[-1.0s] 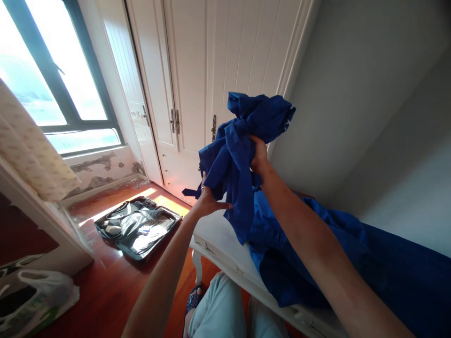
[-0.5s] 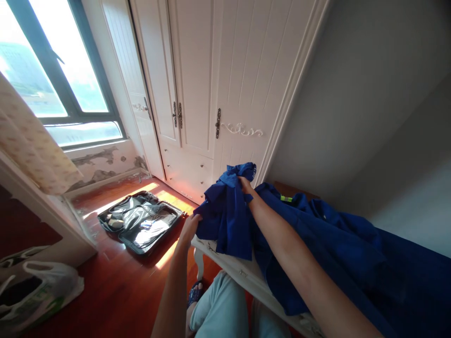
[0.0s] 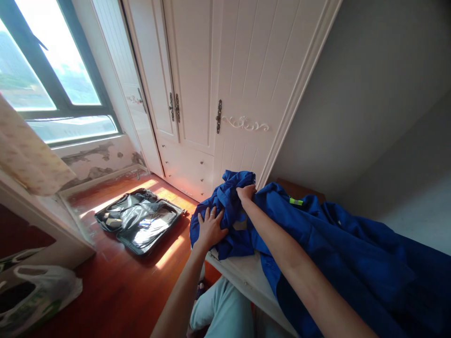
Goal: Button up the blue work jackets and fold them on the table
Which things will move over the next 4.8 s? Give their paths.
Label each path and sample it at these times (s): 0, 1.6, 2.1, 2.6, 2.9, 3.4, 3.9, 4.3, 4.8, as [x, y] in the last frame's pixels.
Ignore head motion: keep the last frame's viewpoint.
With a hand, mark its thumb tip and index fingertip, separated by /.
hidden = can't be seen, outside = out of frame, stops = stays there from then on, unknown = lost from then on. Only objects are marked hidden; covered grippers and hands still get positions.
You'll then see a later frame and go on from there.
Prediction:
crumpled blue work jacket: [225, 212] [233, 228] [231, 221] stops
blue jacket with neon yellow stripes: [307, 246] [324, 258] [366, 289] [418, 326] [392, 314] [346, 300] [326, 314] [312, 306] [315, 311]
left hand: [227, 230]/[224, 209] [238, 210]/[233, 204] [294, 224]/[280, 198] [346, 314]/[337, 295] outside/[377, 282] [351, 235]/[327, 216] [416, 292]/[401, 251] [374, 284]/[369, 270] [349, 241]/[353, 239]
right hand: [231, 182]/[236, 173] [334, 211]/[335, 200] unknown

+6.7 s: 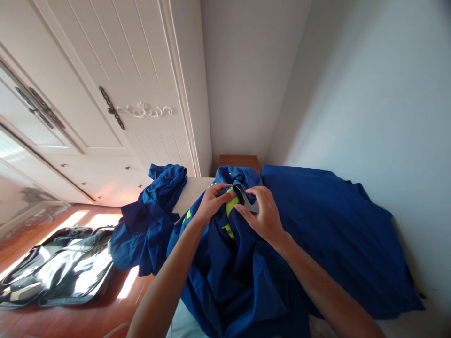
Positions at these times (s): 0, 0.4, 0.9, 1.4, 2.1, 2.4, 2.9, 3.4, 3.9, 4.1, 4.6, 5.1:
blue jacket with neon yellow stripes: [233, 261] [233, 262] [230, 263] [229, 260] [229, 259] [228, 259] [229, 260] [230, 259] [229, 259] [229, 257] [231, 252] [231, 249]
left hand: [236, 195]/[235, 189] [242, 201]/[243, 198] [239, 205]/[240, 198] [244, 206]/[236, 200] [240, 208]/[237, 204] [239, 209]/[235, 204] [238, 209]/[235, 206] [242, 210]/[236, 205] [241, 208]/[230, 201] [242, 205]/[233, 198] [245, 198]/[236, 189] [245, 200]/[237, 193]
right hand: [238, 204]/[245, 193] [244, 193]/[243, 195] [244, 195]/[245, 197] [240, 196]/[241, 195] [241, 206]/[243, 200] [238, 207]/[241, 200] [239, 205]/[239, 196] [238, 206]/[236, 202] [241, 205]/[241, 202] [242, 201]/[242, 199] [245, 193]/[247, 191] [245, 195]/[247, 193]

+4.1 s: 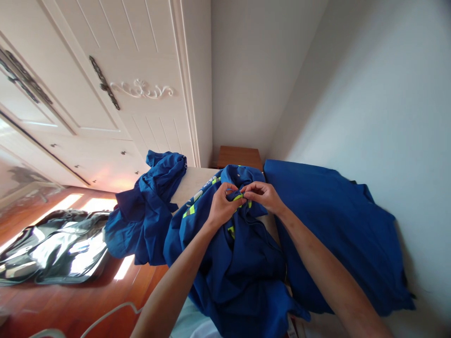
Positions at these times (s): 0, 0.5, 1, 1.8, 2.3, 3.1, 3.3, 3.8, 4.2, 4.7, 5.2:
blue jacket with neon yellow stripes: [229, 252] [231, 247] [231, 243] [231, 242] [232, 244] [232, 244] [231, 244] [232, 244] [231, 243] [231, 243] [233, 251]
left hand: [245, 199]/[236, 191] [249, 192]/[239, 183] [248, 195]/[239, 187] [249, 196]/[240, 188] [248, 196]/[240, 187] [246, 196]/[239, 188] [247, 195]/[240, 188] [247, 195]/[240, 188] [246, 194]/[241, 187] [231, 189]/[227, 182] [222, 188]/[217, 182]
right hand: [246, 195]/[246, 193] [249, 187]/[250, 185] [248, 189]/[249, 187] [247, 189]/[249, 189] [247, 188]/[251, 189] [246, 189]/[250, 188] [245, 189]/[249, 188] [246, 188]/[251, 187] [248, 188]/[250, 185] [264, 178]/[268, 175] [263, 198]/[265, 193]

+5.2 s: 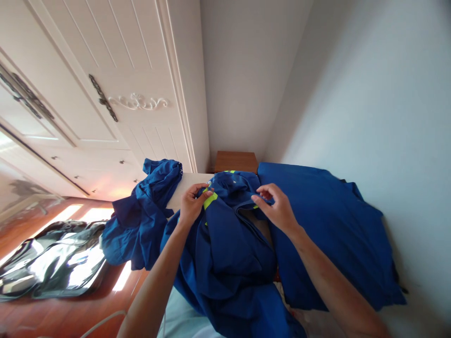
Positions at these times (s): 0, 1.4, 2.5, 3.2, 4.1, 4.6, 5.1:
left hand: [213, 191]/[209, 186] [237, 220]/[236, 218] [240, 219]/[237, 209] [240, 218]/[233, 211] [236, 221]/[226, 217] [219, 215]/[212, 205] [217, 212]/[220, 207]
right hand: [252, 199]/[255, 195] [239, 216]/[240, 222] [237, 214]/[238, 215] [235, 212]/[237, 214] [234, 210]/[236, 212] [255, 198]/[255, 204] [246, 232]/[248, 233]

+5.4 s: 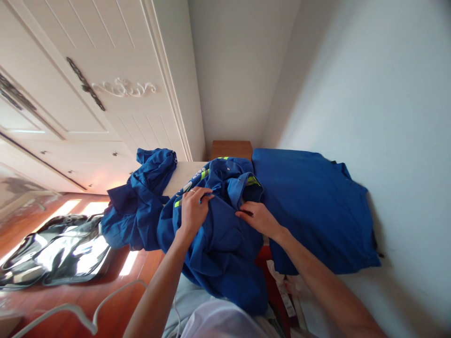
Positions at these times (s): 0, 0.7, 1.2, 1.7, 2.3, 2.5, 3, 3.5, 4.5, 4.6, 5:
left hand: [209, 194]/[213, 192] [236, 220]/[230, 212] [224, 213]/[220, 215] [230, 215]/[227, 214] [235, 218]/[242, 213] [237, 218]/[242, 214] [240, 218]/[240, 215] [237, 217]/[241, 213] [242, 212]/[242, 211] [243, 212]/[240, 210] [242, 212]/[231, 205]
right hand: [236, 213]/[241, 218] [238, 209]/[241, 211] [237, 195]/[237, 202] [230, 211]/[232, 207] [242, 209]/[243, 215] [244, 209]/[246, 217] [244, 214]/[247, 221] [241, 213]/[246, 218] [238, 208]/[241, 210] [238, 206]/[240, 211] [236, 201]/[238, 207]

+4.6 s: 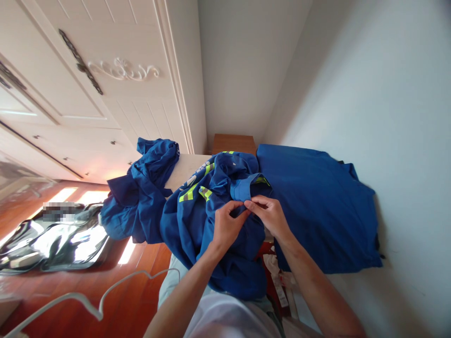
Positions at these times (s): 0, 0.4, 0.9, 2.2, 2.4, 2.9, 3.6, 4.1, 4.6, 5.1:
blue jacket with neon yellow stripes: [216, 223] [215, 222] [215, 222] [223, 230] [219, 225] [218, 223] [214, 224] [211, 222] stops
left hand: [250, 209]/[247, 206] [249, 209]/[237, 201] [248, 208]/[234, 201] [202, 185]/[198, 178] [209, 188]/[205, 182] [205, 199]/[200, 191] [197, 207]/[193, 196] [236, 228]/[224, 230] [238, 225]/[234, 230] [239, 222]/[238, 221]
right hand: [245, 203]/[247, 207] [244, 197]/[245, 204] [244, 196]/[247, 201] [259, 164]/[259, 167] [247, 184]/[249, 188] [233, 206]/[232, 211] [231, 225]/[232, 228] [235, 216]/[241, 222] [240, 224]/[241, 221] [238, 211]/[242, 221]

